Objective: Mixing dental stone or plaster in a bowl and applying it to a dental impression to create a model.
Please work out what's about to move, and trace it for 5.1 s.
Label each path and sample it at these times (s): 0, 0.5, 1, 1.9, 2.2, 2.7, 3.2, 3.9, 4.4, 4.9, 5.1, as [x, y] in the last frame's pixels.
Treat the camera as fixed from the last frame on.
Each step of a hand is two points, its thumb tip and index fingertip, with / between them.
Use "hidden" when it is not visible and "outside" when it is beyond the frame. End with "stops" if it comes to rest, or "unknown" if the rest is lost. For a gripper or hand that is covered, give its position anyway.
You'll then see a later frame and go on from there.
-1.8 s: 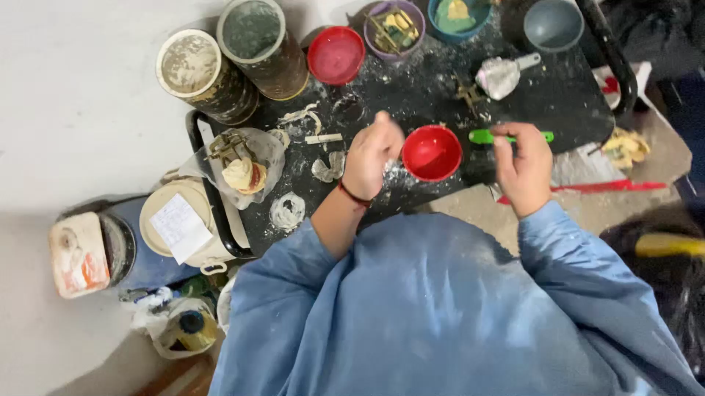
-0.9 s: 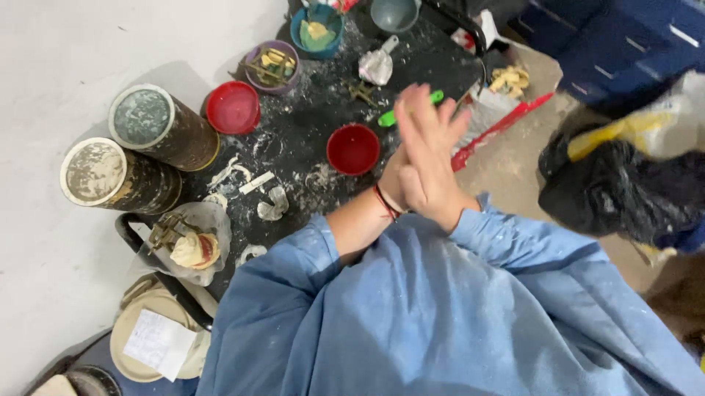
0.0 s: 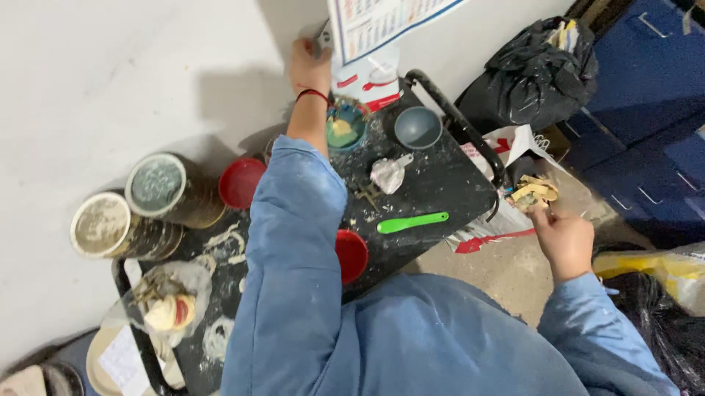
white and red powder bag: [367, 77] [366, 61] [150, 159] [390, 207] [385, 206] [377, 204] [369, 203] [367, 204] [367, 202] [362, 201] [362, 200]
left hand: [325, 48]/[315, 46] [328, 12]/[323, 27] [66, 158]/[62, 178] [326, 228]/[324, 218] [329, 229]/[323, 236] [326, 234]/[325, 232] [325, 236]/[323, 233] [324, 238]/[322, 232] stops
right hand: [530, 206]/[548, 232] [538, 222]/[552, 216] [412, 266]/[416, 264] [439, 238]/[444, 215] [442, 223]/[446, 212] [436, 210]/[434, 193] [430, 202]/[426, 187] [427, 200]/[425, 185] [428, 196]/[423, 183] [422, 194]/[417, 183] [423, 196]/[417, 181]

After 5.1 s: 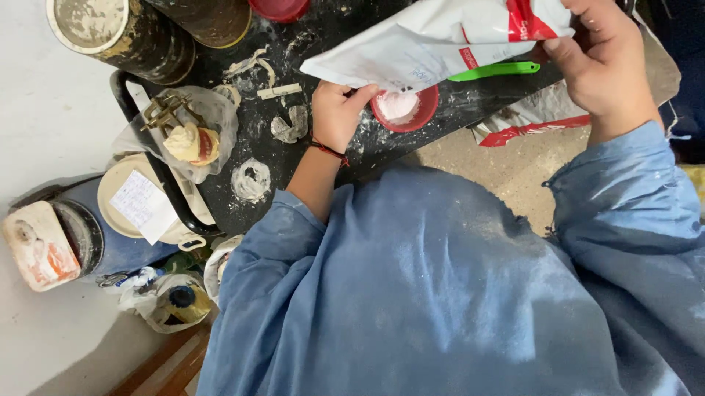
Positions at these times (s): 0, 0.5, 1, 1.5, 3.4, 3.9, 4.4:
small red mixing bowl: [404, 106] [404, 106] [404, 106] [404, 106] [404, 106] [404, 106] [363, 128]
white and red powder bag: [443, 42] [446, 40] [484, 43] [459, 45] hidden hidden hidden
left hand: [376, 88]/[374, 81] [377, 86]/[376, 79] [384, 74]/[381, 72] [382, 85]/[379, 79] unknown
right hand: [547, 35]/[545, 9] [549, 38]/[553, 12] [547, 72]/[559, 58] [544, 74]/[547, 57] [605, 169]/[603, 159] [445, 113]/[436, 89] [380, 109]/[369, 113]

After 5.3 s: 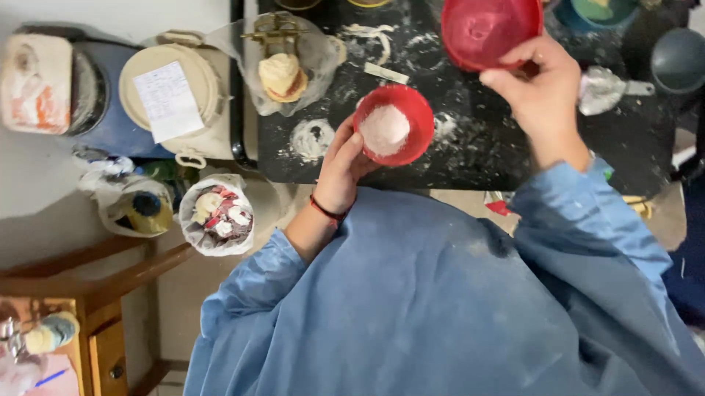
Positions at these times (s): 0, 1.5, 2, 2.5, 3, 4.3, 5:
small red mixing bowl: [393, 124] [470, 167] [463, 163] [444, 160] [393, 162] [485, 158] [482, 157]
larger red water bowl: [491, 30] [581, 161] [575, 154] [542, 113] [439, 15] hidden hidden
green plastic spatula: [569, 158] [569, 158] [569, 158] [569, 158] [569, 158] [516, 156] [506, 151]
left hand: [361, 135]/[367, 115] [440, 158]/[452, 142] [430, 157]/[444, 141] [411, 155]/[422, 141] [359, 156]/[384, 134] [462, 137]/[489, 126] [459, 121]/[501, 132]
right hand: [483, 73]/[505, 65] [561, 203]/[591, 208] [561, 196]/[591, 201] [539, 155]/[560, 155] [435, 35]/[442, 35] [545, 164]/[549, 165] [535, 161]/[540, 175]

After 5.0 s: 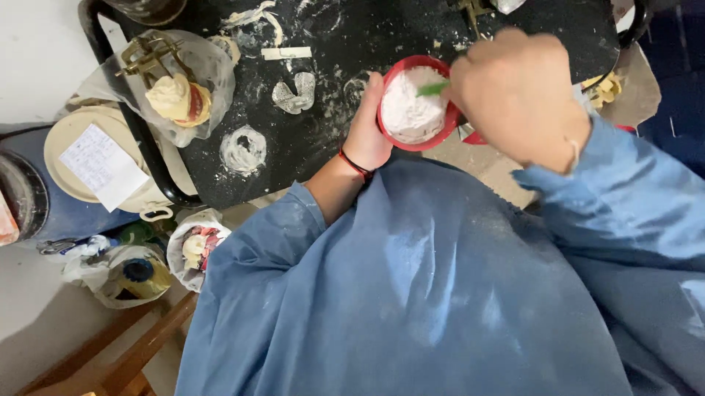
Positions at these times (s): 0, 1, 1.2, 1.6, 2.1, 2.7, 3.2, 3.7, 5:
small red mixing bowl: [418, 103] [402, 98] [396, 95] [398, 101] [389, 95] [398, 101] [379, 99] [324, 112] [370, 111]
larger red water bowl: hidden hidden hidden hidden hidden hidden hidden outside [430, 35]
green plastic spatula: [435, 88] [416, 78] [395, 98] [394, 84] [410, 103] [398, 80] [406, 81] [372, 109] [421, 120]
left hand: [377, 77]/[424, 71] [361, 64]/[408, 67] [360, 62]/[403, 66] [358, 64]/[408, 70] [349, 62]/[399, 68] [359, 65]/[405, 72] [338, 75]/[380, 71] [275, 110]/[306, 84] [326, 92]/[365, 72]
right hand: [467, 87]/[477, 100] [440, 76]/[460, 86] [433, 87]/[442, 97] [417, 81]/[437, 83] [443, 91]/[454, 103] [416, 77]/[438, 81] [404, 87]/[432, 71] outside [449, 75]/[480, 65]

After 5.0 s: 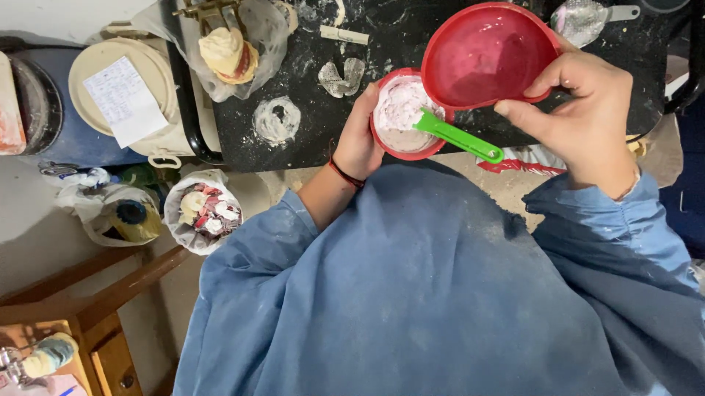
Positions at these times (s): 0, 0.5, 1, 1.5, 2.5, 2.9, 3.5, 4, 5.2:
small red mixing bowl: [410, 116] [407, 116] [400, 115] [362, 125] [441, 115] [455, 107] [473, 105] [464, 94] [473, 113]
larger red water bowl: [490, 57] [489, 61] [475, 30] outside hidden hidden hidden hidden hidden
green plastic spatula: [458, 136] [456, 137] [448, 137] [409, 140] [455, 113] [477, 133] [480, 97] [467, 97] [498, 84]
left hand: [373, 86]/[415, 76] [370, 86]/[415, 79] [359, 89]/[397, 80] [316, 103]/[356, 93] [410, 93]/[444, 66] [428, 90]/[451, 58] [439, 70]/[483, 51] [440, 58]/[476, 51] [445, 74]/[470, 71]
right hand: [498, 100]/[531, 98] [497, 101]/[532, 103] [488, 69]/[515, 65] outside [468, 109]/[495, 123] [495, 135]/[518, 151] [517, 96]/[520, 100] [502, 99]/[503, 99] [523, 71]/[536, 85]

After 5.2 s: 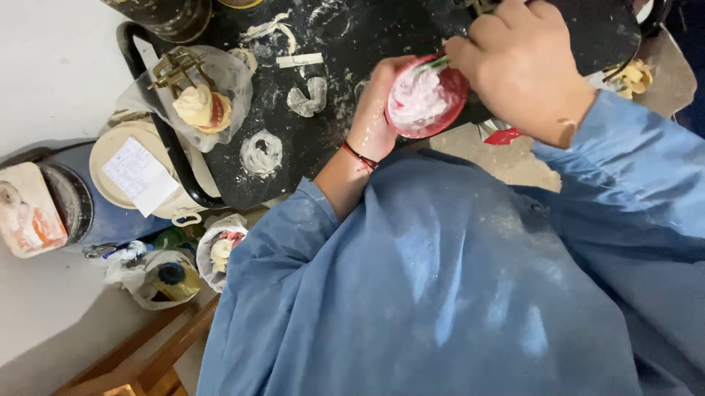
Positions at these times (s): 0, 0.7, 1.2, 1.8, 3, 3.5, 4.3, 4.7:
small red mixing bowl: [425, 97] [405, 83] [390, 83] [382, 78] [386, 82] [385, 71] [386, 76] [399, 70]
green plastic spatula: [437, 64] [455, 74] [426, 83] [427, 65] [397, 122] [399, 94] [426, 39] [428, 30]
left hand: [385, 71]/[412, 60] [372, 76]/[382, 49] [356, 68]/[368, 31] [365, 77]/[366, 40] [363, 90]/[349, 56] [364, 63]/[356, 33] [379, 72]/[367, 27] [405, 61]/[389, 18]
right hand: [457, 45]/[472, 53] [443, 81]/[439, 58] [433, 107]/[403, 83] [431, 69]/[435, 64] [402, 126]/[396, 145] [423, 133]/[408, 89] [436, 54]/[435, 45] [452, 25]/[437, 6]

